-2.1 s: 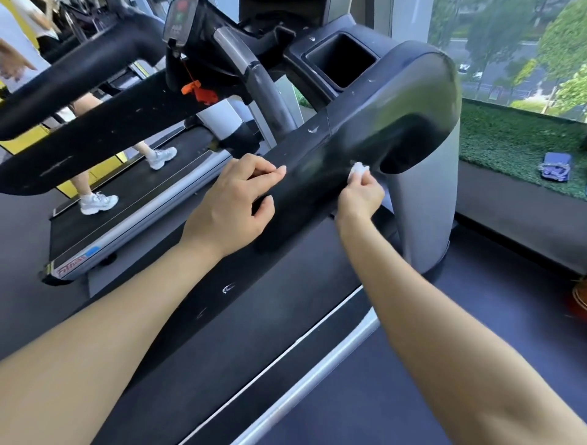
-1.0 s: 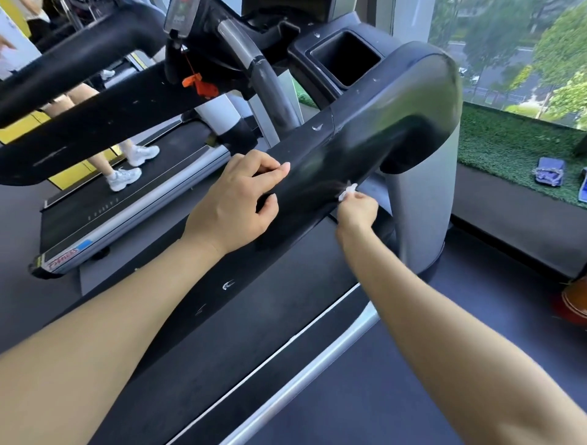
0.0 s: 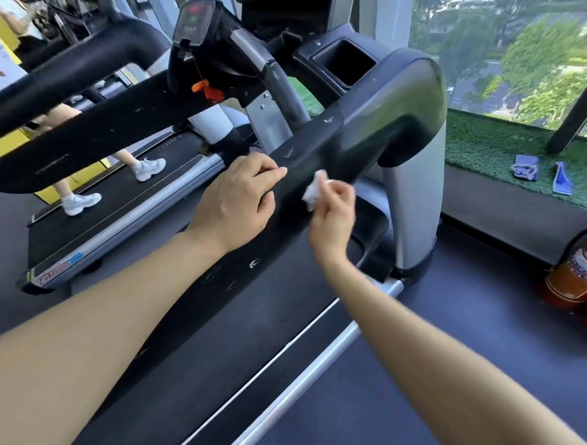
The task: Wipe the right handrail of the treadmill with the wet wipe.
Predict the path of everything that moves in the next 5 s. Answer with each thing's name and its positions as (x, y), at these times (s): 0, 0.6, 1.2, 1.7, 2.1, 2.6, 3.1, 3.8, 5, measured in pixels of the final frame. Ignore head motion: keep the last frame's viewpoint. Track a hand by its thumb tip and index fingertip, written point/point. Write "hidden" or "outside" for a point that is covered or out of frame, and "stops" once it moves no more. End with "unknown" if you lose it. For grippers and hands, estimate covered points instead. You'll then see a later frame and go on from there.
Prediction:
white wet wipe: (313, 191) (311, 177) (313, 173) (315, 187) (309, 195) (319, 187) (299, 240) (289, 244) (299, 234)
left hand: (267, 191)/(281, 168) (231, 221)/(245, 194) (233, 222)/(246, 195) (232, 223)/(246, 195) (232, 223)/(245, 195) (232, 224)/(245, 194) (232, 223)/(246, 194) (192, 263)/(204, 225) (192, 261)/(207, 224)
right hand: (323, 189)/(317, 181) (310, 195)/(301, 170) (308, 179)/(304, 167) (312, 204)/(307, 178) (307, 204)/(302, 186) (319, 187)/(315, 179) (294, 238)/(292, 229) (287, 244)/(285, 241) (305, 234)/(298, 231)

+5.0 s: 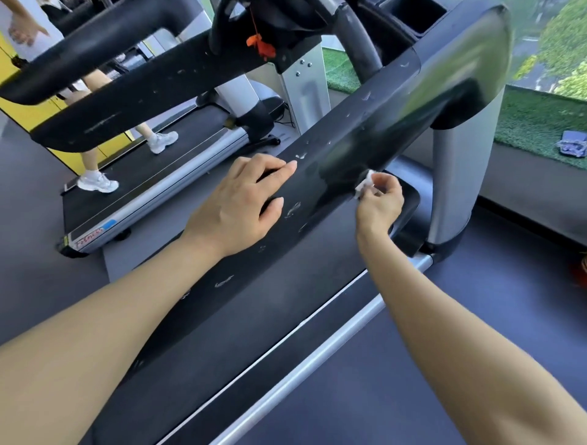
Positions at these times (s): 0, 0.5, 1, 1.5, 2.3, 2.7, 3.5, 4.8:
white wet wipe: (364, 184) (364, 157) (358, 142) (368, 145) (289, 213) (284, 238) (290, 243) (345, 229)
left hand: (279, 195)/(291, 161) (279, 196)/(291, 161) (280, 196)/(290, 161) (280, 196)/(291, 161) (278, 197)/(290, 161) (278, 194)/(290, 160) (279, 196)/(292, 161) (324, 223)/(347, 222)
right hand: (368, 185)/(365, 180) (370, 164)/(366, 151) (361, 149)/(359, 134) (368, 157)/(364, 138) (290, 228)/(283, 210) (285, 236)/(276, 225) (293, 249)/(288, 237) (351, 215)/(350, 212)

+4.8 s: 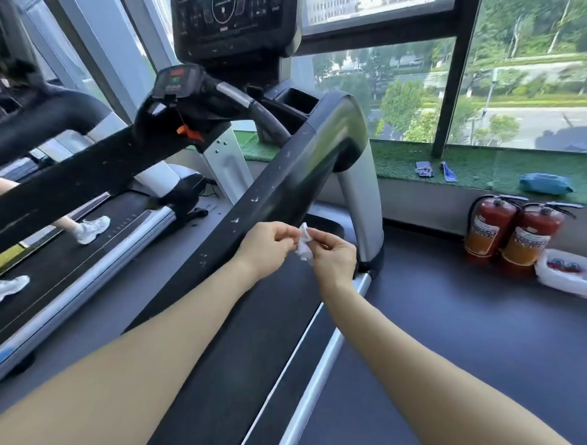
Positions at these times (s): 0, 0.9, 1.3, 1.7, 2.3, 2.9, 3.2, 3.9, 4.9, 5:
white wet wipe: (304, 242) (292, 235) (265, 274) (305, 207) (278, 200) (233, 264) (278, 234) (239, 268) (277, 255) (279, 250)
left hand: (288, 241)/(303, 236) (248, 220)/(261, 204) (249, 220)/(262, 205) (247, 221)/(261, 207) (225, 245)/(237, 226) (201, 273)/(213, 247) stops
right hand: (304, 232)/(304, 229) (289, 237)/(292, 226) (265, 278)/(268, 261) (304, 201)/(296, 198) (276, 229)/(270, 195) (230, 300)/(224, 262) (272, 249)/(276, 223) (232, 301)/(232, 265) (270, 258)/(276, 243) (269, 261)/(277, 244)

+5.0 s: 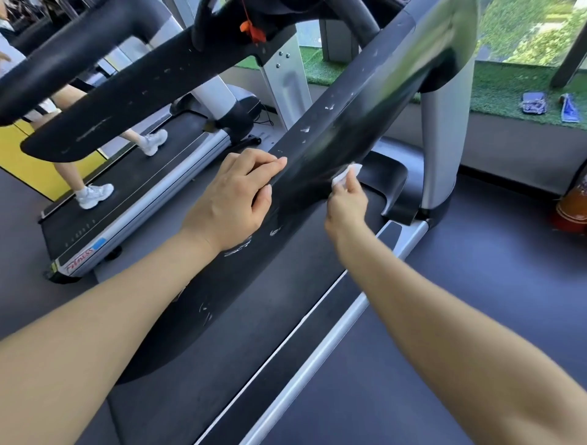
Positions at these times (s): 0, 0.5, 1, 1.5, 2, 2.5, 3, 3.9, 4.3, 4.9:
white wet wipe: (345, 175) (338, 186) (332, 191) (333, 171) (318, 179) (265, 219) (241, 221) (274, 189) (209, 277) (266, 218)
left hand: (267, 182)/(282, 157) (265, 182)/(280, 156) (265, 182)/(279, 157) (267, 183)/(282, 158) (238, 191)/(252, 166) (199, 238)/(221, 212) stops
right hand: (333, 185)/(342, 168) (329, 195)/(340, 176) (322, 206)/(332, 180) (322, 195)/(328, 163) (312, 194)/(314, 164) (256, 241)/(259, 203) (234, 245)/(232, 210) (264, 217)/(272, 178) (200, 304)/(212, 267) (252, 239)/(266, 204)

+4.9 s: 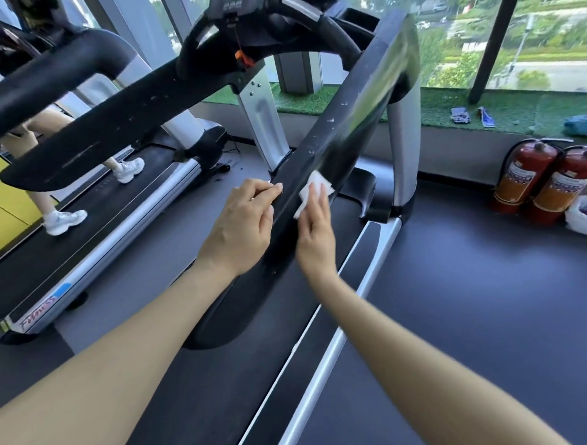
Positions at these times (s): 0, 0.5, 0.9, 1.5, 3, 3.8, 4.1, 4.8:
white wet wipe: (314, 190) (304, 245) (317, 227) (309, 239) (290, 237) (231, 307) (293, 210) (236, 286)
left hand: (268, 205)/(276, 186) (267, 208)/(276, 187) (267, 207)/(276, 188) (262, 210)/(273, 193) (216, 270)/(231, 241) stops
right hand: (303, 209)/(311, 180) (293, 246)/(290, 234) (310, 230)/(304, 225) (299, 248)/(287, 237) (281, 255)/(290, 226) (220, 341)/(228, 299) (283, 226)/(295, 195) (223, 319)/(230, 276)

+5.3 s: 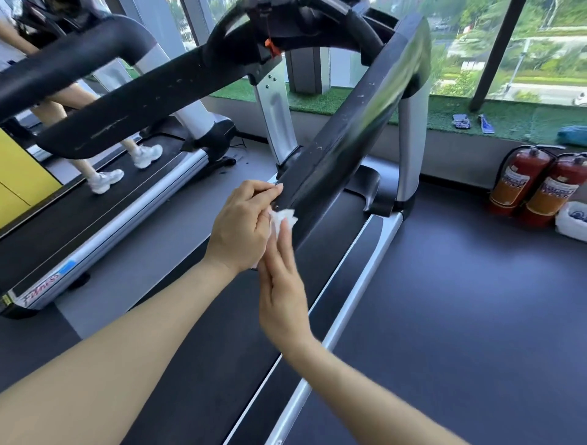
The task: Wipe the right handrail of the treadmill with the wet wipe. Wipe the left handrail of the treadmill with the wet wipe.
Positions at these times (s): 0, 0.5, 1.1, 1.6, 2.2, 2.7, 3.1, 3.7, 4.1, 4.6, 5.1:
white wet wipe: (282, 223) (270, 239) (287, 280) (336, 218) (333, 163) (272, 234) (282, 249) (290, 258) (258, 261) (408, 109) (450, 33)
left hand: (265, 204)/(278, 186) (240, 230)/(248, 209) (252, 262)/(280, 226) (336, 213)/(338, 220) (263, 223)/(273, 201) (229, 234)/(234, 213) (239, 235)/(239, 219) (241, 235)/(241, 222) (226, 222)/(242, 220) (407, 82)/(410, 103) (450, 37)/(455, 26)
right hand: (267, 261)/(269, 221) (265, 273)/(271, 234) (305, 282)/(284, 271) (334, 227)/(329, 210) (333, 166)/(323, 163) (268, 242)/(262, 226) (276, 258)/(276, 243) (290, 269)/(277, 269) (259, 266)/(257, 259) (414, 113)/(412, 99) (500, 58)/(497, 52)

